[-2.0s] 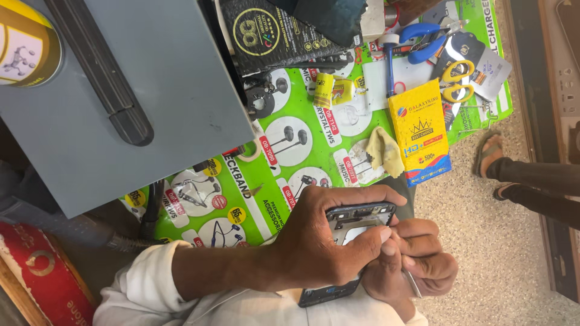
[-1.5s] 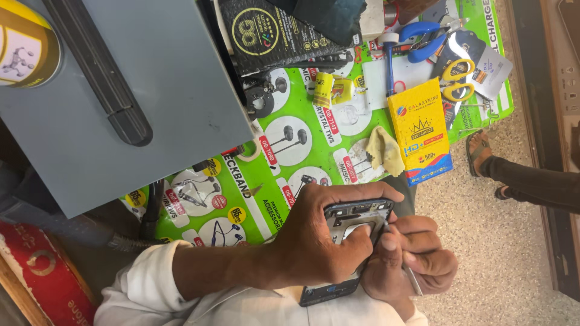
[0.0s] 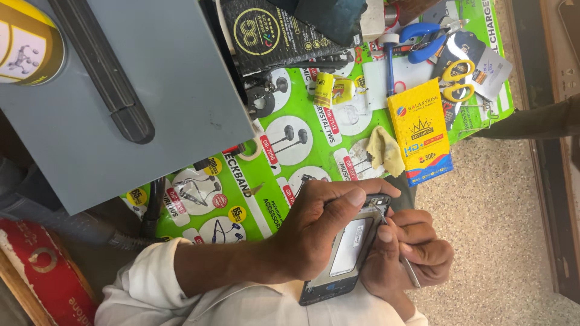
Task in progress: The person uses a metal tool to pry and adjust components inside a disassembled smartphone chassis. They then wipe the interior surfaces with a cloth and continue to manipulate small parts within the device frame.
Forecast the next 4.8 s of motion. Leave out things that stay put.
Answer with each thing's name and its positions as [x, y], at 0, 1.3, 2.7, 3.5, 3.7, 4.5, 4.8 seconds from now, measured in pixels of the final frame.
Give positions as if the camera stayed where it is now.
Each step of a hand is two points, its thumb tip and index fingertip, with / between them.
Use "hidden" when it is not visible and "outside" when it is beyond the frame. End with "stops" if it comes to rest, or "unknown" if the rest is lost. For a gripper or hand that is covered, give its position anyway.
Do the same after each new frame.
curved metal tweezers: [403, 255] [408, 255] [401, 252] [399, 254] [402, 260] [414, 263] [412, 260]
left hand: [359, 194]/[393, 201] [361, 205]/[388, 207] [365, 224]/[389, 199] [369, 223]/[392, 203] [370, 227]/[393, 204] [368, 235]/[400, 214] [366, 232]/[397, 209]
right hand: [388, 227]/[408, 249] [392, 228]/[406, 249] [386, 220]/[407, 246] [383, 221]/[403, 247] [383, 226]/[405, 251] [402, 237]/[423, 258] [399, 231]/[424, 254]

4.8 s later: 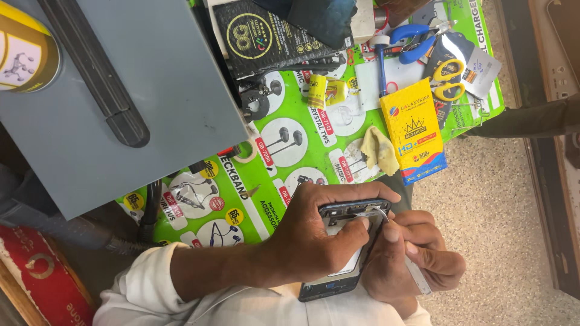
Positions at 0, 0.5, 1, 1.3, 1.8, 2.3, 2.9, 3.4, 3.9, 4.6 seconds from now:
disassembled smartphone chassis: [343, 248] [341, 245] [341, 247] [342, 248] [342, 247] [344, 246] [337, 230] [334, 230] [333, 232] [338, 241]
curved metal tweezers: [406, 254] [397, 252] [398, 256] [398, 257] [398, 259] [405, 249] [413, 231] [421, 224] [426, 222] [394, 238]
left hand: [359, 227]/[389, 204] [361, 222]/[386, 198] [363, 223]/[388, 200] [364, 225]/[388, 203] [366, 223]/[388, 199] [364, 213]/[391, 195] [355, 171]/[373, 157] [349, 191]/[362, 132] [347, 196]/[374, 156] [352, 212]/[387, 185]
right hand: [393, 226]/[417, 248] [385, 218]/[405, 245] [383, 221]/[401, 252] [384, 222]/[402, 250] [381, 222]/[401, 249] [386, 216]/[405, 241] [428, 219]/[421, 219] [438, 214]/[428, 211] [424, 200]/[431, 199] [376, 213]/[392, 219]

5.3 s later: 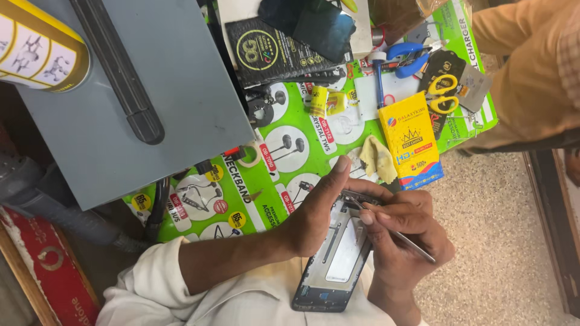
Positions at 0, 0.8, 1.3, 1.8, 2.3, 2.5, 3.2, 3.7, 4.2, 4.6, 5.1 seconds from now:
disassembled smartphone chassis: [337, 251] [332, 249] [331, 249] [314, 166] [319, 167] [318, 163] [314, 136] [314, 133] [315, 137] [314, 140] [324, 141]
curved metal tweezers: [396, 234] [384, 240] [381, 240] [427, 220] [427, 215] [420, 211] [366, 195] [364, 194] [371, 189] [370, 187] [374, 173]
left hand: [338, 160]/[388, 200] [336, 160]/[389, 204] [335, 159]/[386, 203] [300, 104]/[329, 105] [303, 106]/[331, 106] [312, 107]/[334, 105] [320, 105]/[317, 104] [324, 103]/[327, 102] [321, 102]/[320, 102] [316, 104]/[313, 105] [321, 100]/[324, 83]
right hand: [363, 215]/[380, 218] [366, 225]/[381, 233] [362, 224]/[377, 234] [427, 207]/[438, 215] [429, 205]/[437, 212] [418, 197]/[432, 204] [356, 183]/[368, 191] [354, 179]/[365, 187] [358, 178]/[368, 187] [359, 174]/[369, 183] [362, 159]/[369, 161]

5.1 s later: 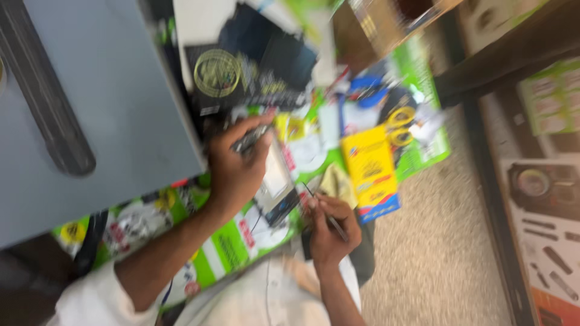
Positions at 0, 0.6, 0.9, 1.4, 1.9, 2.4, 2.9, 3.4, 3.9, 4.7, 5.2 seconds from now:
disassembled smartphone chassis: [270, 179] [272, 193] [271, 207] [271, 213] [269, 208] [269, 212] [269, 212] [268, 215] [262, 207] [262, 194] [261, 195]
curved metal tweezers: [326, 214] [304, 132] stops
intact black smartphone: hidden hidden hidden hidden hidden hidden hidden hidden [396, 225] [410, 209] [410, 208]
left hand: [267, 134]/[272, 116] [274, 147]/[279, 130] [276, 153]/[282, 133] [281, 156]/[284, 134] [277, 153]/[280, 132] [277, 156]/[282, 137] [279, 156]/[285, 138] [281, 155]/[286, 133] [270, 163]/[274, 144] [269, 156]/[275, 139] [268, 156]/[274, 138]
right hand: [315, 197]/[322, 199] [379, 220]/[378, 213] [321, 166]/[317, 151] [318, 141]/[311, 124] [299, 152]/[292, 129] unknown

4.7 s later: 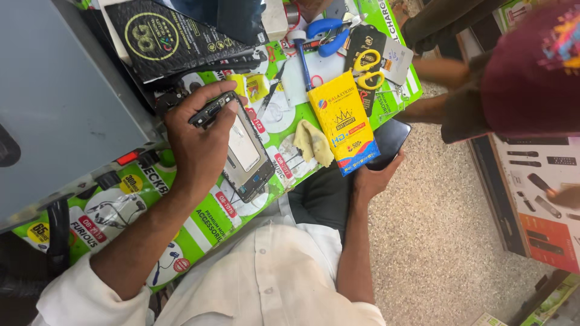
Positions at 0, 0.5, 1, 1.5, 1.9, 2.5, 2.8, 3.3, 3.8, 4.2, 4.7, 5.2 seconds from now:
disassembled smartphone chassis: [235, 147] [233, 146] [230, 143] [229, 142] [229, 143] [226, 142] [225, 137] [223, 134] [216, 129] [225, 143] [211, 143] [209, 152]
curved metal tweezers: [271, 91] [271, 91] [271, 91] [271, 91] [271, 91] [271, 91] [271, 91] [271, 91] [271, 91] [271, 91] [283, 66] [297, 39]
intact black smartphone: [388, 143] [388, 142] [384, 140] [382, 140] [376, 137] hidden hidden hidden hidden hidden hidden hidden
left hand: [234, 106]/[237, 87] [232, 104]/[234, 84] [228, 100]/[231, 80] [227, 99]/[230, 80] [224, 98]/[229, 78] [220, 92]/[223, 73] [219, 89]/[222, 70] [216, 83]/[217, 66] [214, 84]/[210, 56] [197, 70]/[230, 80] [154, 54]/[197, 64] [147, 54]/[211, 61]
right hand: [359, 129]/[419, 125] [358, 127]/[419, 126] [358, 123]/[415, 121] [353, 120]/[417, 122] [342, 120]/[405, 108] [278, 108]/[299, 65] [280, 90]/[296, 54] [276, 86]/[279, 62] [390, 117]/[400, 106] [320, 92]/[326, 78] [267, 75]/[256, 59] [302, 43]/[291, 25]

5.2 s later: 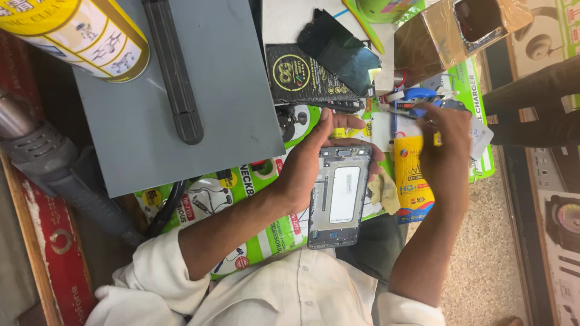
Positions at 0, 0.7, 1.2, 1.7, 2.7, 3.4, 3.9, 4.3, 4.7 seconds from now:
disassembled smartphone chassis: [339, 197] [340, 189] [341, 174] [331, 181] [337, 181] [331, 178] stops
curved metal tweezers: [403, 111] [412, 175] [395, 164] [416, 170] [408, 199] [412, 201] [408, 202] stops
left hand: [323, 114]/[361, 127] [346, 172]/[365, 152] [345, 140]/[361, 140] [344, 154]/[347, 145] [339, 190]/[355, 156] [343, 180]/[356, 156] [342, 185]/[356, 155] stops
right hand: [421, 124]/[420, 110] [389, 167]/[416, 166] [373, 149]/[426, 151] [395, 150]/[447, 166] [387, 179]/[441, 194] [387, 183]/[398, 188] stops

